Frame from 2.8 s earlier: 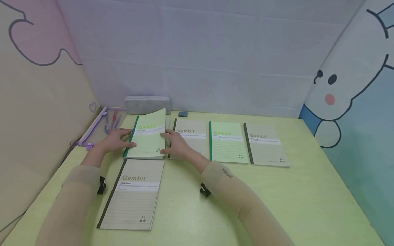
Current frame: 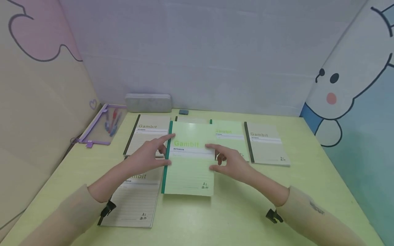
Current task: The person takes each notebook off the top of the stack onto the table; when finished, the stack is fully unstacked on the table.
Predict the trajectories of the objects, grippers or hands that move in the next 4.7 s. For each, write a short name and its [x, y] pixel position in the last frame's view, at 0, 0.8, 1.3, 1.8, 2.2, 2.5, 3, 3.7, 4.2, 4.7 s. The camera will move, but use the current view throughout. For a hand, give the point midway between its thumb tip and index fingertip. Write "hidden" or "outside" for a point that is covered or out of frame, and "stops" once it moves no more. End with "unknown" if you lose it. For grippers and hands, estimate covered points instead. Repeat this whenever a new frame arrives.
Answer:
green Gambit notebook: [190, 159] [186, 191] stops
left hand: [172, 149] [171, 181] [170, 183] [168, 166] [161, 141] [152, 129] [140, 126] [135, 132] stops
right hand: [206, 158] [202, 186] [201, 187] [200, 174] [195, 154] [188, 143] [177, 132] [166, 138] [162, 142] [162, 142]

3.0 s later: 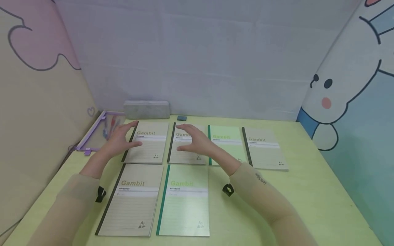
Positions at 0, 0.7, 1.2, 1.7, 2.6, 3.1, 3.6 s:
beige Gambit notebook: [147, 142] [147, 142] [147, 141] [147, 141] [152, 128] [159, 122] [170, 118]
left hand: [138, 132] [133, 138] [134, 140] [134, 140] [133, 124] [140, 115] [150, 112]
right hand: [176, 137] [164, 144] [161, 147] [160, 148] [165, 134] [172, 126] [183, 119]

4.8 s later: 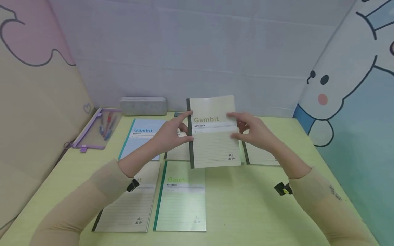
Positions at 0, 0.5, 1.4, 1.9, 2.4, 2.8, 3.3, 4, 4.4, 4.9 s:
beige Gambit notebook: [214, 131] [225, 160] [233, 194] stops
left hand: [192, 125] [206, 150] [214, 184] [213, 187] [211, 175] [192, 152] [160, 126] [138, 130] [134, 135] [133, 137]
right hand: [228, 126] [237, 151] [242, 183] [240, 184] [236, 172] [225, 147] [202, 125] [167, 137] [158, 145] [155, 148]

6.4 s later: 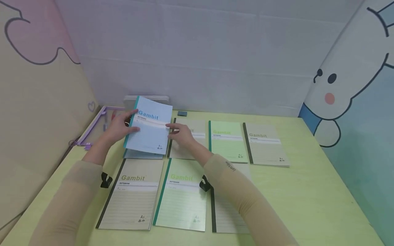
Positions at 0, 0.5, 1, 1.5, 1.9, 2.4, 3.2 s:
blue Gambit notebook: [150, 125] [155, 119] [167, 115] [188, 112] [209, 115] [240, 129] [276, 167]
left hand: [137, 118] [141, 112] [151, 109] [170, 107] [189, 108] [220, 120] [257, 155]
right hand: [166, 131] [172, 121] [185, 111] [204, 106] [224, 108] [255, 122] [287, 154]

